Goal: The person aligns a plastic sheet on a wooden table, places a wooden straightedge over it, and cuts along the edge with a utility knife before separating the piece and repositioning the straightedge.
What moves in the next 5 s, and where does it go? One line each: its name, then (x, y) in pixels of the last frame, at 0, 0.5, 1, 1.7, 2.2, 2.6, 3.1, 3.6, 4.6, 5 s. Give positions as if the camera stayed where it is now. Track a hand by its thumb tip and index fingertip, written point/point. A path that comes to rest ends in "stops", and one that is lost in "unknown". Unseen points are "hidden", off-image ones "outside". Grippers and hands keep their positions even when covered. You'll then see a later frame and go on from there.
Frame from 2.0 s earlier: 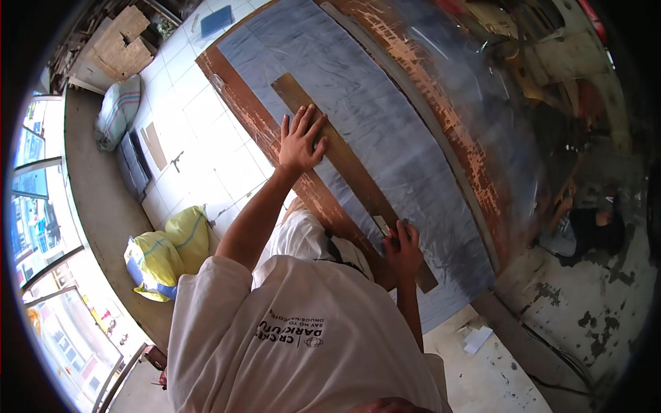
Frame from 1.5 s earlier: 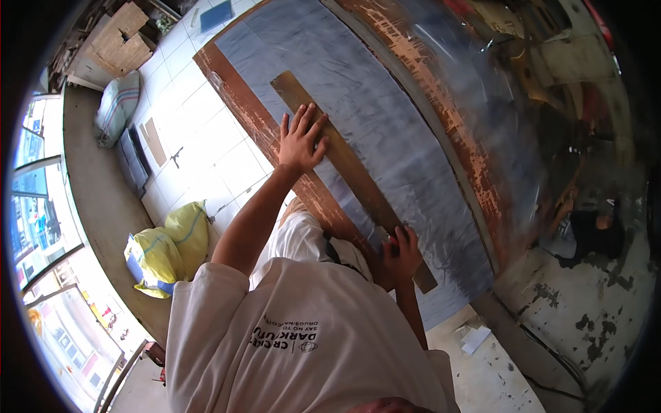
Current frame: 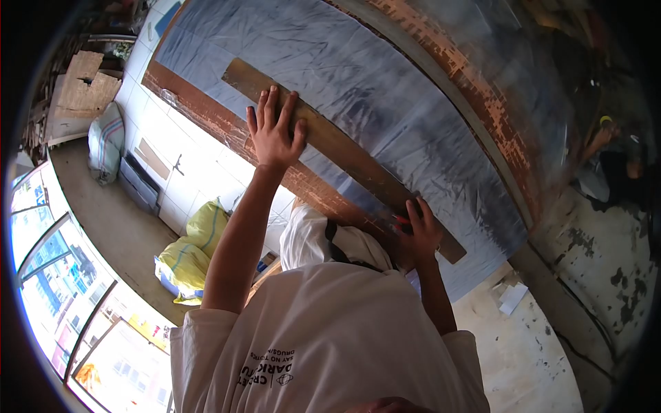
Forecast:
red utility knife: (401, 220) (404, 220) (362, 154) (361, 135) (346, 115) (284, 83) (276, 86) (307, 110) (359, 151) (284, 81)
long brown wooden straightedge: (346, 154) (346, 153) (340, 152) (336, 144) (318, 131) (321, 138) (318, 141) (318, 137) (325, 140) (319, 138)
left hand: (303, 120)/(295, 92) (303, 120)/(292, 93) (301, 120)/(286, 96) (271, 90)/(258, 83) (269, 94)/(259, 85) (281, 90)/(259, 86) (282, 90)/(261, 85) (272, 95)/(260, 84) (271, 100)/(261, 84) (269, 100)/(261, 85)
right hand: (397, 224)/(408, 202) (402, 219)/(408, 201) (353, 163)/(360, 161) (345, 145)/(345, 151) (334, 123)/(337, 112) (305, 105)/(284, 79) (304, 115)/(279, 84) (338, 139)/(304, 104) (383, 171)/(354, 133) (304, 102)/(279, 71)

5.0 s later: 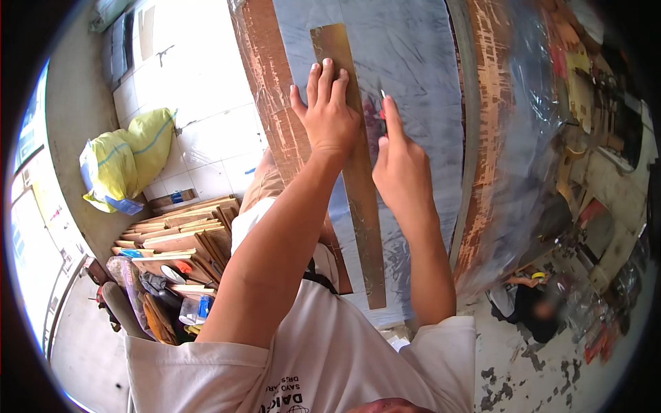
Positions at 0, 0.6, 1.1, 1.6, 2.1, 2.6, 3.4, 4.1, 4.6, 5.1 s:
red utility knife: (384, 109) (360, 87) (367, 133) (377, 194) (401, 205) (377, 103) (364, 111) (373, 170) (379, 192) (401, 154)
right hand: (384, 143)/(390, 97) (366, 137)/(366, 91) (377, 177)/(371, 123) (382, 238)/(381, 192) (398, 231)/(414, 191) (380, 135)/(384, 100) (371, 160)/(366, 111) (381, 219)/(380, 169) (384, 238)/(384, 190) (399, 185)/(406, 136)

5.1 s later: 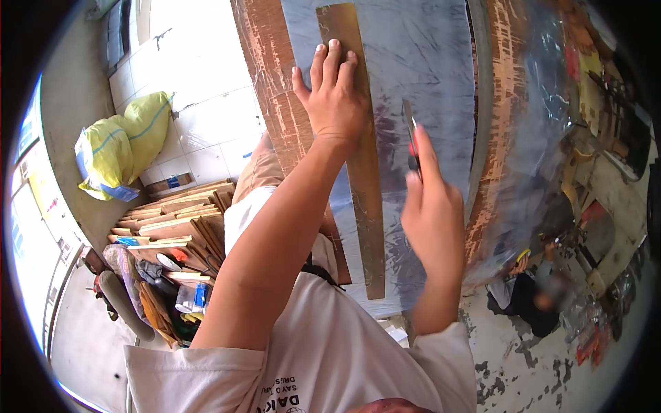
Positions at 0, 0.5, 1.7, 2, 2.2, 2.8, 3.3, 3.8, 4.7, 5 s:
red utility knife: (413, 147) (370, 80) (382, 185) (400, 211) (406, 124) (369, 77) (379, 163) (383, 185) (392, 102) (373, 83)
long brown wooden straightedge: (362, 156) (360, 156) (363, 160) (362, 156) (363, 159) (360, 165) (362, 166) (363, 169) (362, 162) (361, 162)
right hand: (409, 181)/(420, 128) (378, 115)/(376, 71) (387, 233)/(387, 182) (405, 240)/(401, 185) (408, 157)/(413, 104) (376, 128)/(374, 80) (384, 208)/(380, 156) (386, 231)/(388, 180) (396, 129)/(397, 81) (381, 122)/(378, 76)

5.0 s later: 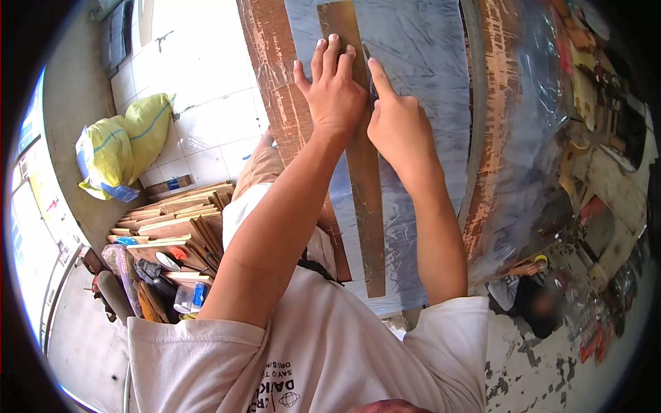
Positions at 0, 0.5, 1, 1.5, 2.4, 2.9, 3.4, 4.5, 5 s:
red utility knife: (371, 72) (373, 121) (383, 186) (383, 199) (440, 245) (429, 251) stops
long brown wooden straightedge: (360, 152) (363, 156) (356, 160) (353, 158) (367, 142) (368, 141) (371, 140) (423, 42) (417, 55)
blue-grey plastic sheet strip: (306, 36) (306, 36) (306, 36) (306, 36) (306, 36) (306, 36) (306, 36) (321, 30) (325, 46)
left hand: (354, 68)/(351, 49) (348, 74)/(352, 50) (349, 63)/(348, 47) (354, 68)/(353, 48) (342, 79)/(345, 43) (334, 93)/(344, 51) (317, 71)/(330, 40) outside outside
right hand: (379, 110)/(375, 68) (380, 172)/(377, 120) (385, 231)/(387, 185) (384, 242)/(388, 199) (431, 244)/(439, 250) (357, 218)/(388, 211) (372, 220)/(404, 205) (433, 52)/(465, 39) (389, 177)/(414, 181)

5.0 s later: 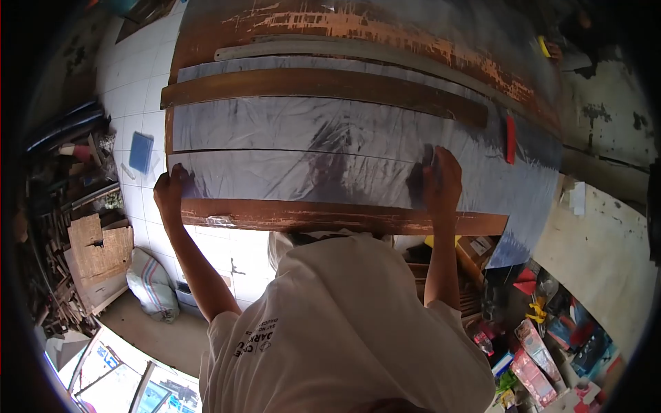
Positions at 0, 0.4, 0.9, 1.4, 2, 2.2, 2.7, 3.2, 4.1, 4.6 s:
left hand: (176, 166)/(175, 171) (174, 179)/(177, 188) (178, 187)/(178, 201) (180, 192)/(183, 202) (178, 170)/(179, 182) (179, 169)/(181, 177) (179, 166)/(178, 171) stops
right hand: (428, 166)/(438, 146) (413, 174)/(439, 154) (414, 174)/(437, 154) (443, 184)/(458, 170) (440, 180)/(449, 168) (439, 179)/(447, 168) (431, 171)/(437, 162) (432, 171)/(435, 163) stops

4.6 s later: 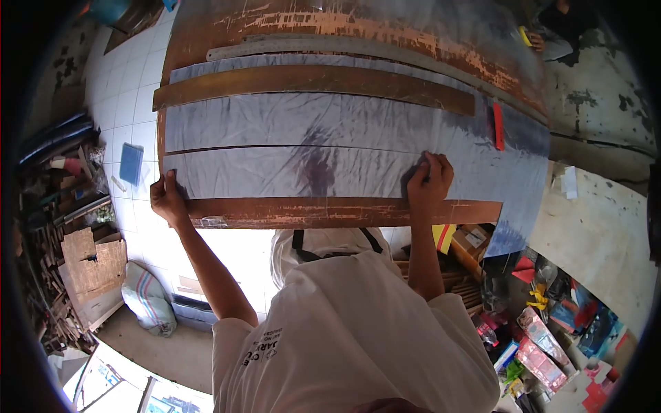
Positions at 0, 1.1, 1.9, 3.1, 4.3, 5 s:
blue-grey plastic sheet strip: (299, 171) (264, 174) (272, 171) (281, 169) (284, 171) (258, 176)

